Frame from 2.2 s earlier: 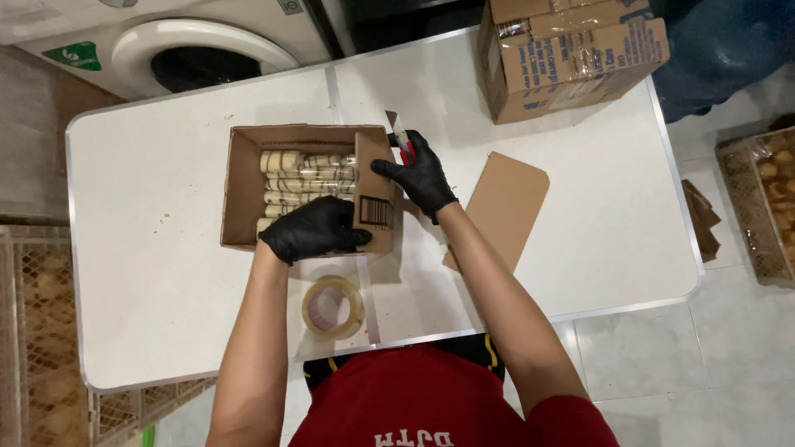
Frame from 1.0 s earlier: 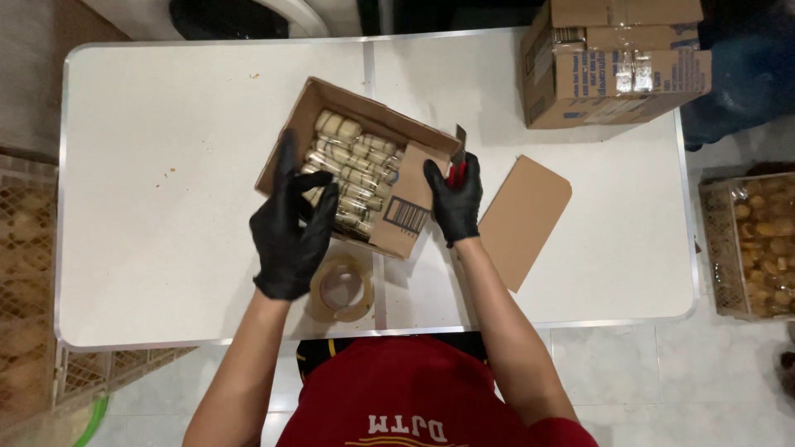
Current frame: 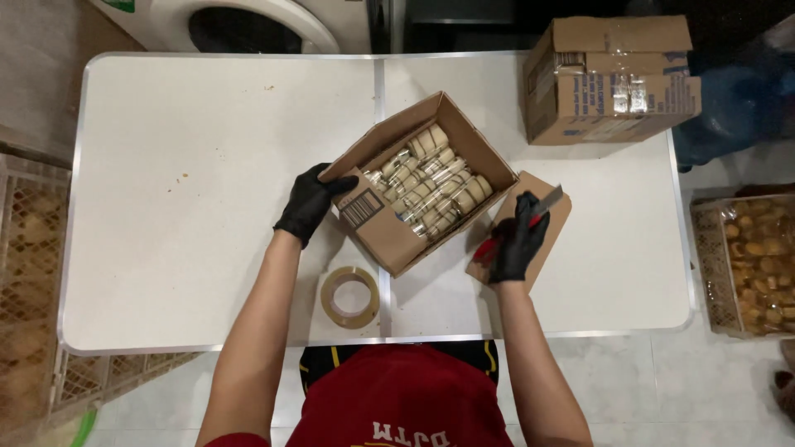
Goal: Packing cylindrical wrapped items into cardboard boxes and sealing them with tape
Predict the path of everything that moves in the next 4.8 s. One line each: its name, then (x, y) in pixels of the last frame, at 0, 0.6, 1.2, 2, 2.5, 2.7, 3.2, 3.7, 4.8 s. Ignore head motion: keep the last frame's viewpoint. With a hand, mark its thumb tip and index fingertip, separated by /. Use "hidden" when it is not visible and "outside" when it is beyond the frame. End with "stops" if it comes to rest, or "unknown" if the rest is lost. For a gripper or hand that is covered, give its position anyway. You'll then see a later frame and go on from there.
open cardboard box of wrapped rolls: (419, 184) (392, 174) (383, 170) (380, 171) (382, 172) (381, 170) (383, 183) (365, 196) (376, 175)
red utility knife: (517, 226) (444, 252) (469, 191) (471, 204) (459, 242) (451, 266) (482, 271) (465, 233) (454, 237)
left hand: (365, 180)/(351, 168) (437, 183)/(428, 173) (447, 190)/(435, 181) (442, 186)/(434, 174) (445, 183)/(438, 168) (446, 186)/(437, 174) (442, 220)/(431, 199) (423, 245)/(414, 242) (341, 212)/(318, 166)
right hand: (519, 202)/(520, 206) (446, 236)/(442, 226) (462, 181)/(463, 159) (461, 197)/(457, 170) (449, 237)/(442, 208) (440, 269)/(433, 238) (467, 265)/(462, 239) (439, 220)/(452, 208) (428, 219)/(448, 229)

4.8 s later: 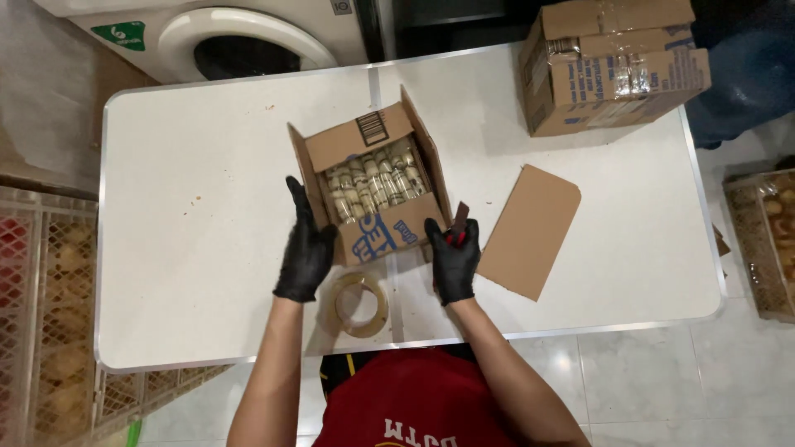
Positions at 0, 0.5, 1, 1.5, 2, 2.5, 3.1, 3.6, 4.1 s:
open cardboard box of wrapped rolls: (370, 184) (367, 177) (365, 180) (374, 171) (365, 177) (362, 174) (363, 172) (362, 168) (382, 169)
red utility knife: (456, 238) (454, 251) (439, 194) (443, 165) (443, 148) (445, 169) (445, 210) (447, 257) (461, 273)
left hand: (336, 223)/(310, 180) (408, 165)/(394, 129) (415, 173)/(406, 127) (432, 160)/(419, 114) (420, 164)/(415, 137) (417, 164)/(409, 147) (416, 162)/(409, 151) (413, 160)/(404, 168) (415, 156)/(416, 128)
right hand: (427, 222)/(449, 231) (436, 235)/(445, 224) (421, 163)/(426, 163) (435, 160)/(437, 138) (436, 135)/(432, 121) (440, 163)/(431, 143) (441, 207)/(429, 192) (442, 256)/(433, 238) (454, 274)/(444, 256)

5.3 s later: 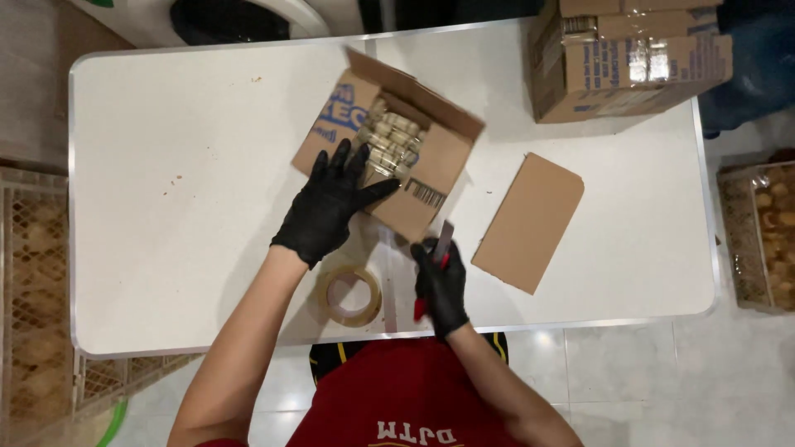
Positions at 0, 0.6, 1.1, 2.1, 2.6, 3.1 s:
red utility knife: (434, 268) (462, 229) (459, 231) (465, 128) (474, 137) (467, 185)
left hand: (338, 217)/(392, 183) (354, 170)/(319, 151) (376, 144)/(342, 109) (438, 160)/(436, 115) (430, 154)/(434, 116) (422, 160)/(445, 109)
right hand: (417, 239)/(431, 237) (454, 205)/(452, 213) (457, 200)/(453, 193) (463, 125)/(458, 102) (469, 135)/(460, 113) (464, 189)/(455, 160)

